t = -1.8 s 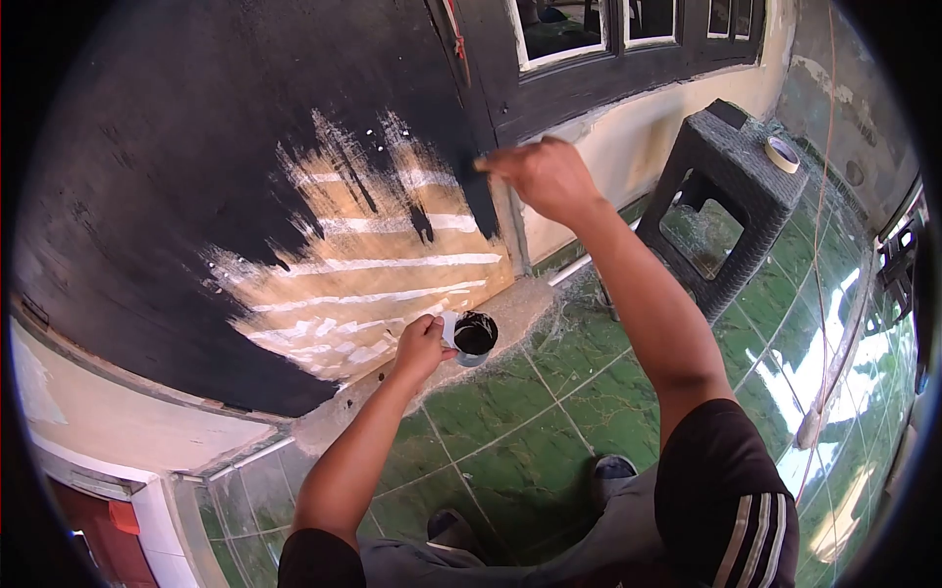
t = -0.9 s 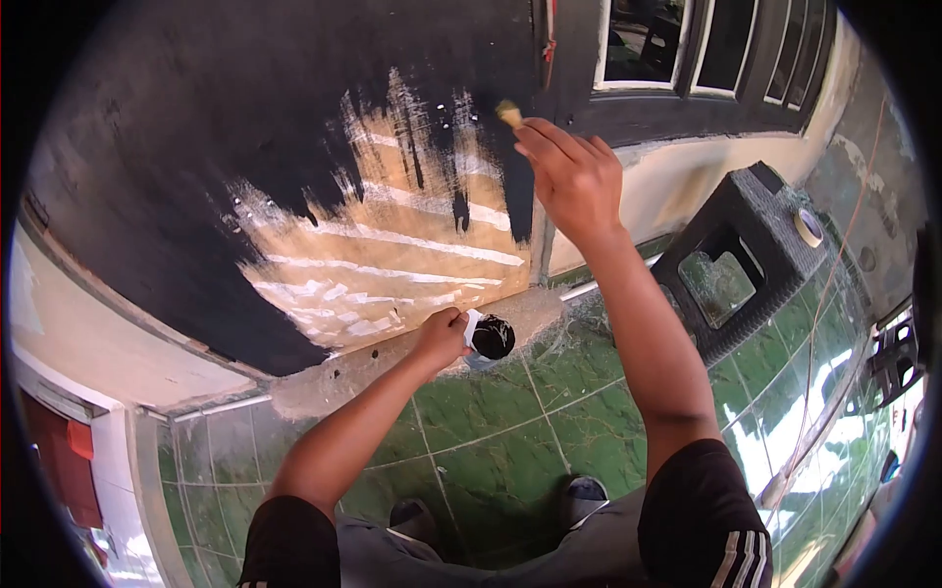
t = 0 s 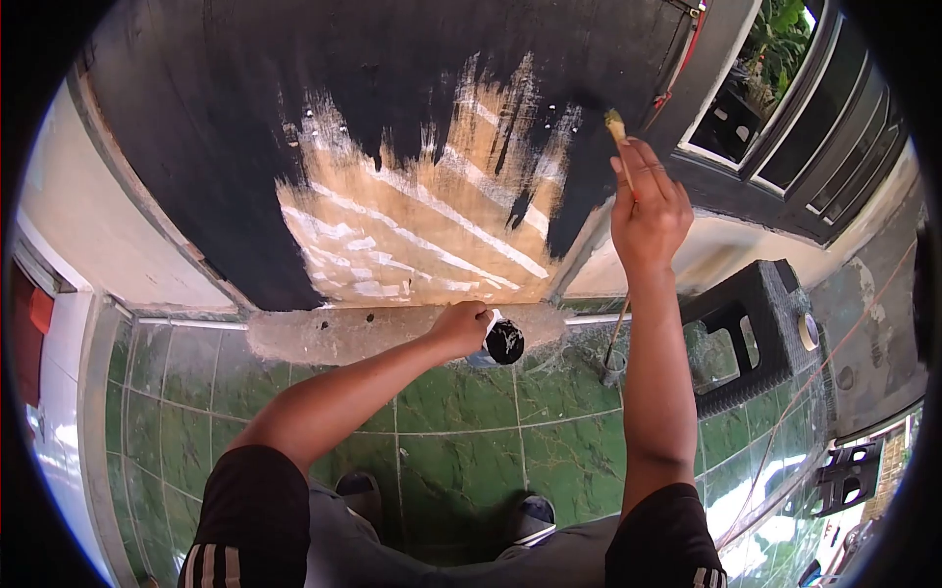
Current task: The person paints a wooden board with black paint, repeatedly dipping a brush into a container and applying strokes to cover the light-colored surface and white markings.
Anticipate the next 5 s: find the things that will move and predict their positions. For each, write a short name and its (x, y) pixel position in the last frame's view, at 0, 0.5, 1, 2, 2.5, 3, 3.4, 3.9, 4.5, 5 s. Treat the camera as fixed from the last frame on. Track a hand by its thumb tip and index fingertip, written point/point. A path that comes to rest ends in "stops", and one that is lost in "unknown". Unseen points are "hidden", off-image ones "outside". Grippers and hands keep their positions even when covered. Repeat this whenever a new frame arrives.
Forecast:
small wooden paintbrush: (617, 129) (546, 299) (625, 132) (581, 199) (555, 256) (489, 301) (504, 288) (567, 186) (541, 241) (545, 271)
small container of black paint: (502, 344) (507, 345) (502, 347) (498, 335) (490, 309) (481, 312) (484, 305) (474, 298) (475, 311) (476, 323)
left hand: (492, 315)/(485, 326) (496, 314)/(490, 323) (491, 315)/(485, 324) (486, 304)/(482, 318) (471, 278)/(463, 289) (475, 276)/(465, 287) (466, 270)/(459, 283) (452, 266)/(453, 284) (455, 279)/(453, 293) (460, 291)/(456, 303)
right hand: (616, 162)/(615, 150) (552, 309)/(549, 301) (615, 168)/(615, 150) (589, 234)/(585, 222) (564, 263)/(562, 255) (502, 309)/(495, 308) (509, 294)/(506, 286) (579, 205)/(584, 188) (555, 248)/(546, 244) (552, 285)/(545, 276)

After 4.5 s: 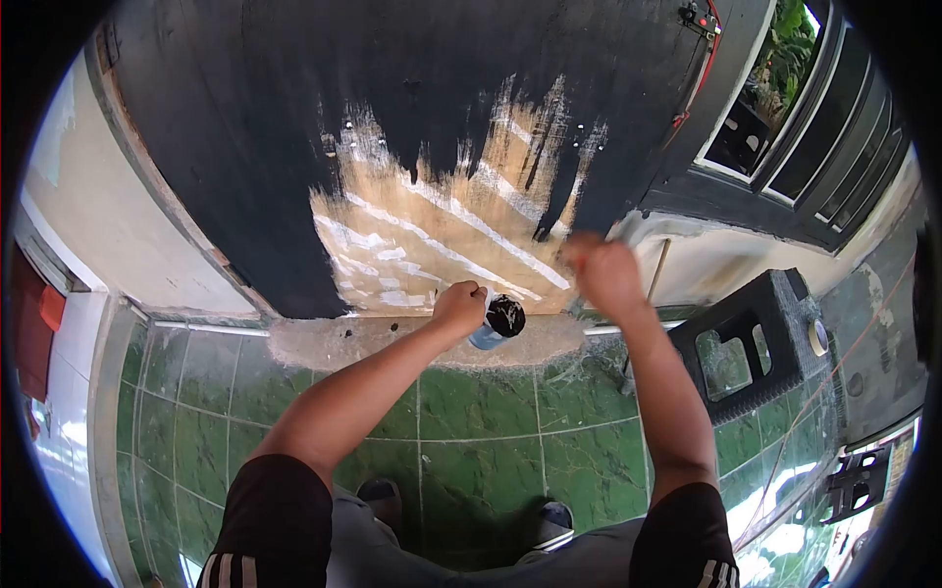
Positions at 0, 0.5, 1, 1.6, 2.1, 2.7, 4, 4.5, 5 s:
small wooden paintbrush: (568, 253) (570, 282) (608, 164) (611, 177) (592, 220) (588, 210) (569, 230) (553, 291) (590, 243)
small container of black paint: (502, 320) (502, 332) (505, 341) (506, 348) (511, 355) (510, 370) stops
left hand: (483, 289)/(481, 302) (487, 301)/(482, 313) (491, 308)/(488, 322) (494, 317)/(489, 329) (500, 325)/(493, 336) (503, 341)/(496, 350) (503, 330)/(496, 339) stops
right hand: (581, 260)/(573, 256) (576, 296)/(570, 286) (619, 204)/(613, 189) (617, 210)/(614, 196) (607, 238)/(597, 221) (602, 225)/(592, 211) (578, 240)/(574, 227) (566, 305)/(556, 296) (605, 274)/(595, 261)

